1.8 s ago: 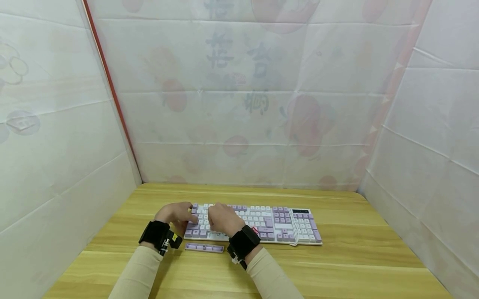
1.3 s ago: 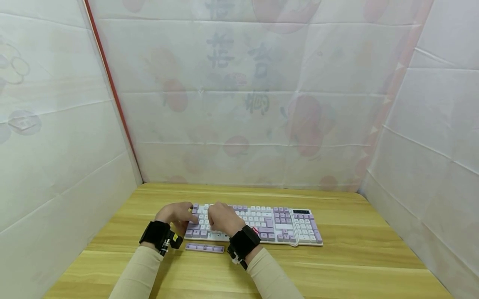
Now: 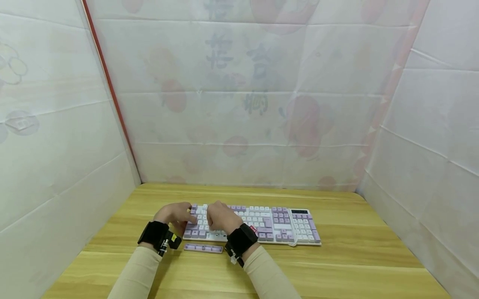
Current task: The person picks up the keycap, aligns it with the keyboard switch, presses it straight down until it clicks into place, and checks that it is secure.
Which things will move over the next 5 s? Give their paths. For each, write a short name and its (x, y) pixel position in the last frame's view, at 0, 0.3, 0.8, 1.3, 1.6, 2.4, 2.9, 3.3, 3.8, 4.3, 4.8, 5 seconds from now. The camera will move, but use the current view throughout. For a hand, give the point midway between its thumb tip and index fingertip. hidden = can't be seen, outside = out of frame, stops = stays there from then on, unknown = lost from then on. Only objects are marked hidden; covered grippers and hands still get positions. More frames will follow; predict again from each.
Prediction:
right hand: (213, 232) (215, 231) (213, 232) (214, 232) (216, 228) (213, 227) (214, 228) (215, 231) (212, 235) (211, 241) (221, 246) (225, 248)

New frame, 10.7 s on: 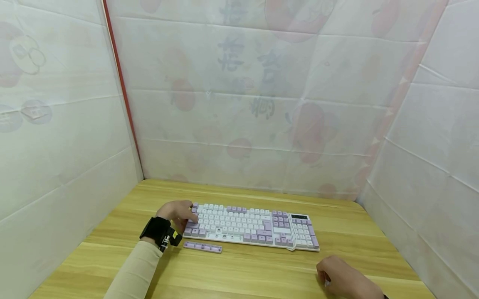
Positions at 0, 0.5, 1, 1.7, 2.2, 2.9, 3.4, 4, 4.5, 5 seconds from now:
small white keycap: (327, 282) (325, 280) (323, 277) (322, 278) (321, 280) (320, 280) (319, 280) (309, 267) (305, 263) (300, 260)
right hand: (331, 291) (329, 290) (326, 284) (323, 283) (326, 287) (316, 285) (319, 286) (310, 276) (304, 270) (299, 268)

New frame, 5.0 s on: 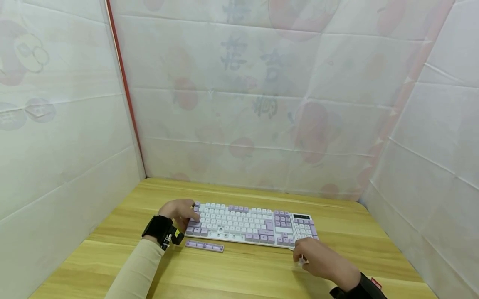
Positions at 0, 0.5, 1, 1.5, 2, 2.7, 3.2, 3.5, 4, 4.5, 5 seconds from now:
small white keycap: (302, 261) (294, 259) (288, 255) (277, 247) (273, 246) (272, 245) (267, 240) (264, 238) (264, 236) (262, 234) (258, 231)
right hand: (301, 269) (294, 266) (285, 261) (274, 254) (271, 252) (269, 252) (265, 247) (262, 245) (262, 241) (259, 240) (257, 237)

